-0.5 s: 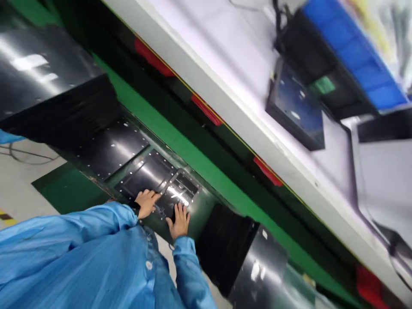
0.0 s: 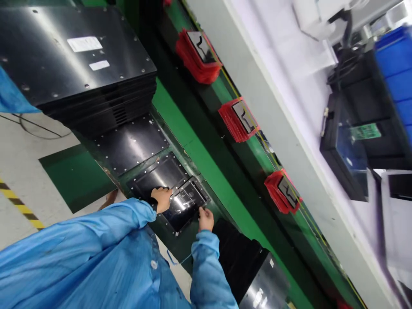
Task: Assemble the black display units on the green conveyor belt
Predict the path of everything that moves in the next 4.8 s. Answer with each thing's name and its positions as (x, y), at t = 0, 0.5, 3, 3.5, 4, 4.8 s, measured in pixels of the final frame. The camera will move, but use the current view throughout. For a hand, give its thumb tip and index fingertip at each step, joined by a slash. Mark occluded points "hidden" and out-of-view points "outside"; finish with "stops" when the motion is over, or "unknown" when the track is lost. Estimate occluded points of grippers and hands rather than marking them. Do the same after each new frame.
black fixture cover plate: (156, 179) (156, 179) (165, 178) (183, 206) (196, 219) outside
left hand: (170, 200)/(172, 196) (193, 184)/(187, 180) (152, 174)/(148, 171) (170, 200)/(169, 195) (181, 213)/(175, 212) outside
right hand: (197, 208)/(200, 208) (202, 197)/(205, 204) (180, 217)/(185, 214) (191, 215)/(192, 210) (199, 224)/(208, 219) outside/(276, 306)

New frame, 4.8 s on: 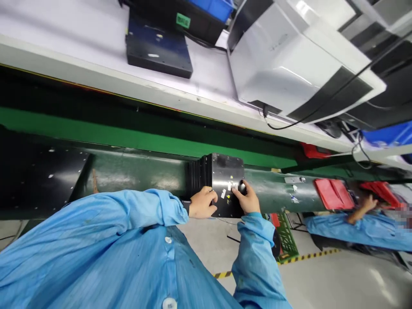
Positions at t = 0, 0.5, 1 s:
black fixture cover plate: (53, 176) (53, 181) (84, 184)
left hand: (213, 207)/(215, 202) (94, 186)/(91, 183) (71, 202)/(65, 200)
right hand: (232, 187)/(241, 179) (167, 199)/(169, 190) (102, 187)/(112, 180)

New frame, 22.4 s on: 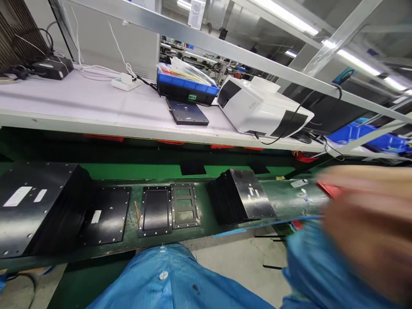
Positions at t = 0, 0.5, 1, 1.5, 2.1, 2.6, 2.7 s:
glossy black display panel: (192, 167) (192, 162) (188, 161) (194, 213) (189, 203) stops

